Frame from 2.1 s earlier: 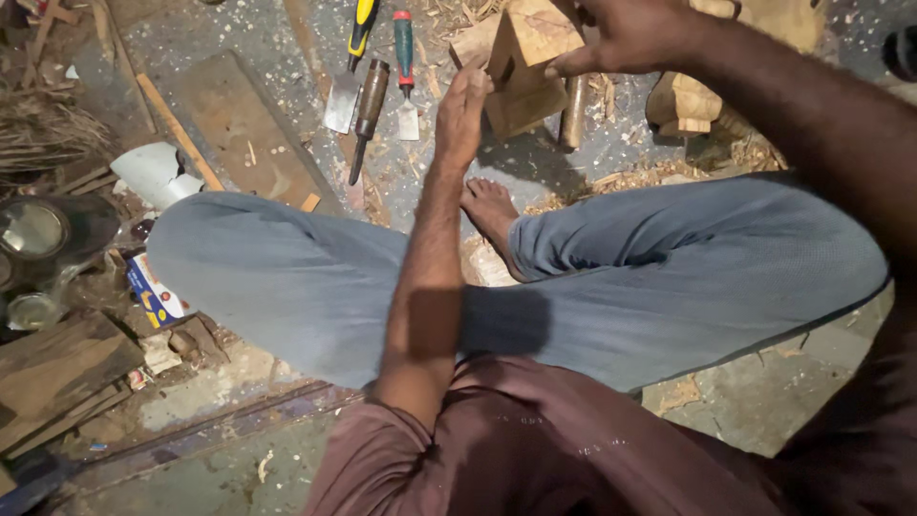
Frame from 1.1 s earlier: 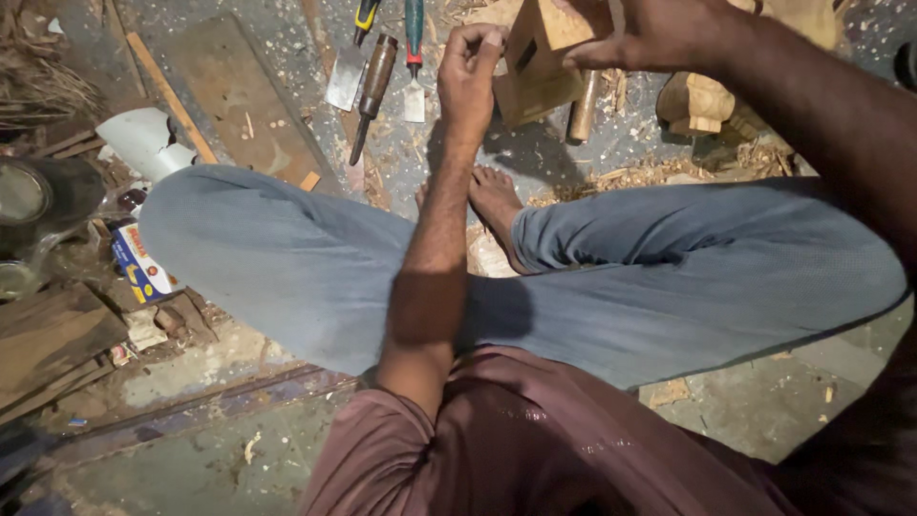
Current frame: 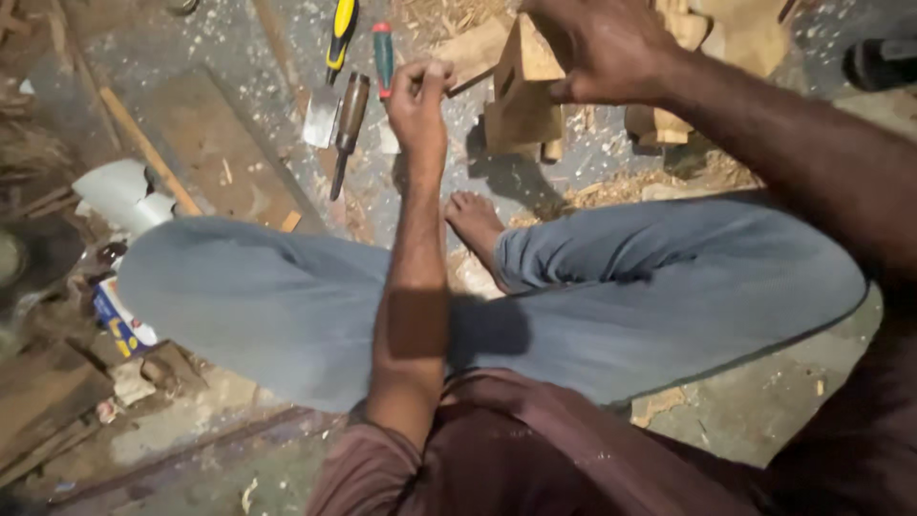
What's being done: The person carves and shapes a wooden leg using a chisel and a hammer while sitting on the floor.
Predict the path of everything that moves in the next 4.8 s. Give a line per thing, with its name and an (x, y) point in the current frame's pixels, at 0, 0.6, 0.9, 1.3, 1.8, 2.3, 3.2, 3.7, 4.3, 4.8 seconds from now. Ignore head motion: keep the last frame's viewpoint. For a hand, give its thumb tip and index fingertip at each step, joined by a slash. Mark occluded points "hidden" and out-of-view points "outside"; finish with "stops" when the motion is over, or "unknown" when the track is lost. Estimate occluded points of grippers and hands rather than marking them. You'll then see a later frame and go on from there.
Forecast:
plain curved wooden leg: (527, 89) (511, 90) (491, 113) (479, 112) (471, 86) (514, 63) (641, 60) (593, 41) stops
left hand: (434, 65)/(435, 61) (536, 141)/(458, 74) (492, 113)/(444, 79) (459, 98)/(476, 91) (460, 94)/(471, 77) (531, 98)/(508, 82) (518, 73)/(518, 71) (535, 50)/(534, 51) (513, 59)/(516, 59) outside
right hand: (560, 92)/outside (517, 41)/(534, 27) unknown

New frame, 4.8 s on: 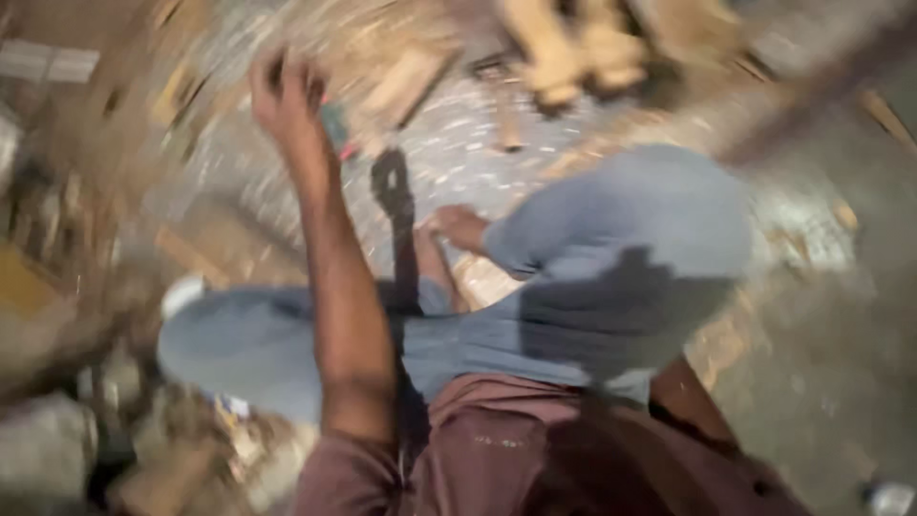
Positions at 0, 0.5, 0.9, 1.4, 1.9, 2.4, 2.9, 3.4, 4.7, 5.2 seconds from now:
fluted carved wooden leg: (608, 36) (608, 36) (608, 36) (593, 16) (599, 16) outside (420, 148) (404, 184) (395, 193) (401, 191)
left hand: (296, 66)/(291, 59) (314, 208)/(305, 213) (329, 222)/(313, 212) (331, 219)/(308, 212) (323, 190)/(299, 190) (368, 134)/(348, 114) (378, 149)/(288, 125) (361, 179)/(278, 165) (360, 178)/(269, 175) (385, 185)/(343, 167)
right hand: (512, 220)/(516, 201) (438, 261)/(427, 253) (449, 272)/(434, 253) (557, 99)/(576, 72) (589, 46)/(632, 23) (601, 46)/outside (510, 188)/(539, 128) (493, 212)/(497, 166) (478, 220)/(488, 181) (474, 225)/(488, 174)

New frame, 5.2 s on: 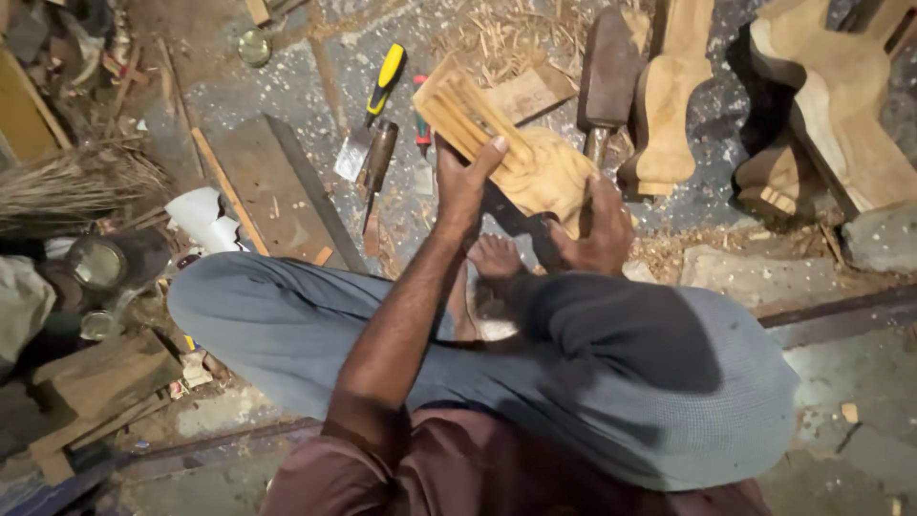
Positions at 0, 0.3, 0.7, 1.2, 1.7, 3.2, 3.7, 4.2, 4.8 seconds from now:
fluted carved wooden leg: (519, 155) (516, 156) (499, 132) (511, 199) (498, 197) (436, 185) (432, 174) (442, 176) (459, 167)
chisel with green and red handle: (423, 133) (423, 133) (423, 133) (423, 133) (423, 133) (423, 133) (423, 133) (422, 100) (595, 112)
dark wooden mallet: (606, 100) (606, 100) (606, 100) (627, 103) (619, 82) (549, 78) stops
left hand: (497, 144)/(461, 110) (538, 180)/(486, 156) (520, 161)/(459, 96) (511, 217)/(513, 168) (508, 230)/(487, 171) (442, 199)/(436, 161) (439, 178)/(438, 155) (453, 202)/(442, 153) (469, 202)/(456, 139)
right hand: (552, 223)/(596, 179) (545, 220)/(585, 175) (556, 207)/(570, 169) (606, 167)/(609, 129) (594, 164)/(594, 139) (419, 46)/(416, 36) (361, 119)/(362, 98) (402, 115)/(409, 83) (555, 110)/(568, 105)

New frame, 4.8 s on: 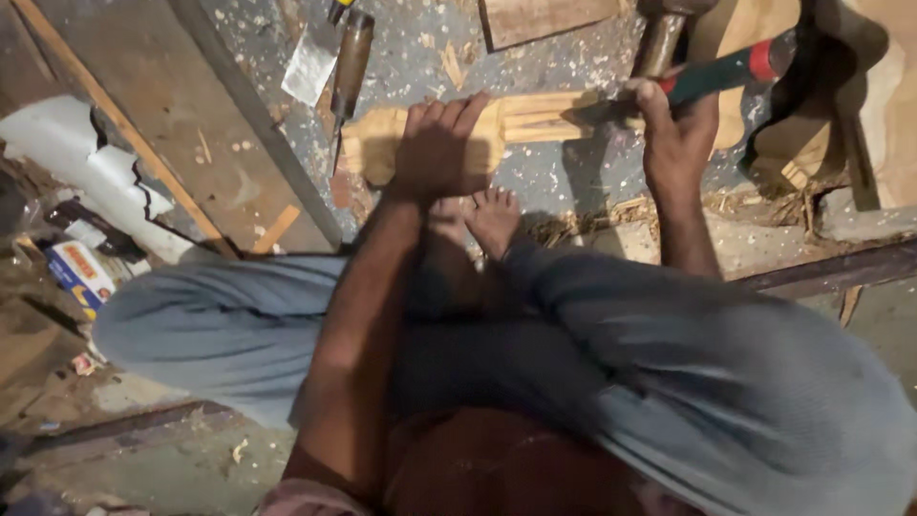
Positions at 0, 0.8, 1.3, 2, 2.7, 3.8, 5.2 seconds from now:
fluted carved wooden leg: (480, 132) (475, 137) (476, 137) (477, 138) (475, 133) (457, 106) (460, 100)
chisel with green and red handle: (691, 86) (628, 120) (646, 122) (647, 122) (601, 137) (595, 45) (641, 52)
left hand: (488, 180)/(480, 91) (488, 182)/(479, 94) (486, 179)/(478, 95) (493, 177)/(482, 95) (490, 172)/(480, 95) (481, 143)/(462, 57) (487, 132)/(458, 58)
right hand: (642, 81)/(660, 72) (596, 126)/(613, 115) (623, 119)/(620, 120) (625, 121)/(630, 118) (578, 137)/(600, 128) (563, 43)/(576, 55) (636, 26)/(622, 57)

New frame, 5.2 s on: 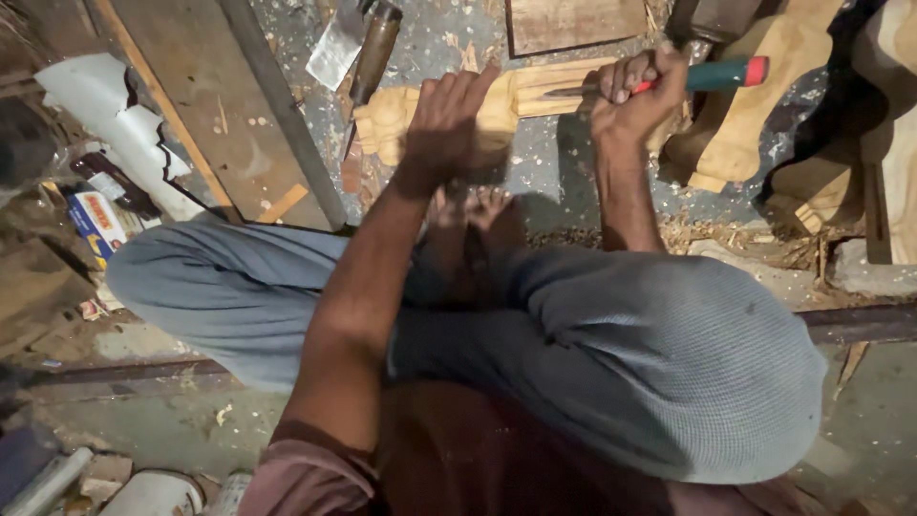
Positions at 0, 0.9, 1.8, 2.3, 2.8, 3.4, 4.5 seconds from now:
chisel with green and red handle: (673, 80) (704, 94) (682, 80) (688, 96) (652, 90) (755, 97) (629, 75)
right hand: (670, 52)/(652, 81) (690, 57)/(675, 84) (669, 52)/(661, 76) (692, 57)/(676, 85) (642, 66)/(642, 80) (765, 61)/(739, 86) (622, 47)/(637, 45)

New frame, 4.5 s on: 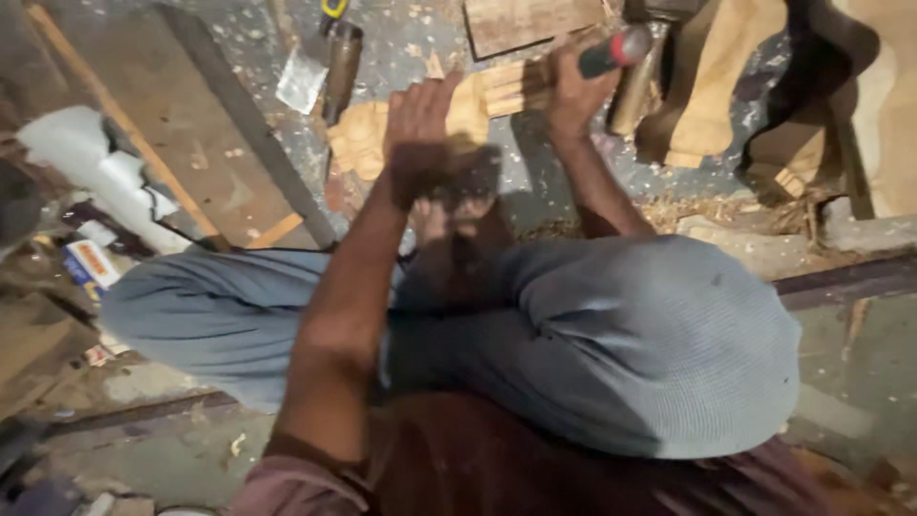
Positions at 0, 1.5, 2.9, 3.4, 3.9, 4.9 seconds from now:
chisel with green and red handle: (587, 63) (672, 77) (659, 80) (619, 77) (620, 81) (598, 84)
right hand: (576, 37)/(590, 34) (648, 43)/(638, 56) (634, 50)/(621, 79) (612, 53)/(604, 74) (616, 46)/(609, 65) (600, 54)/(599, 71)

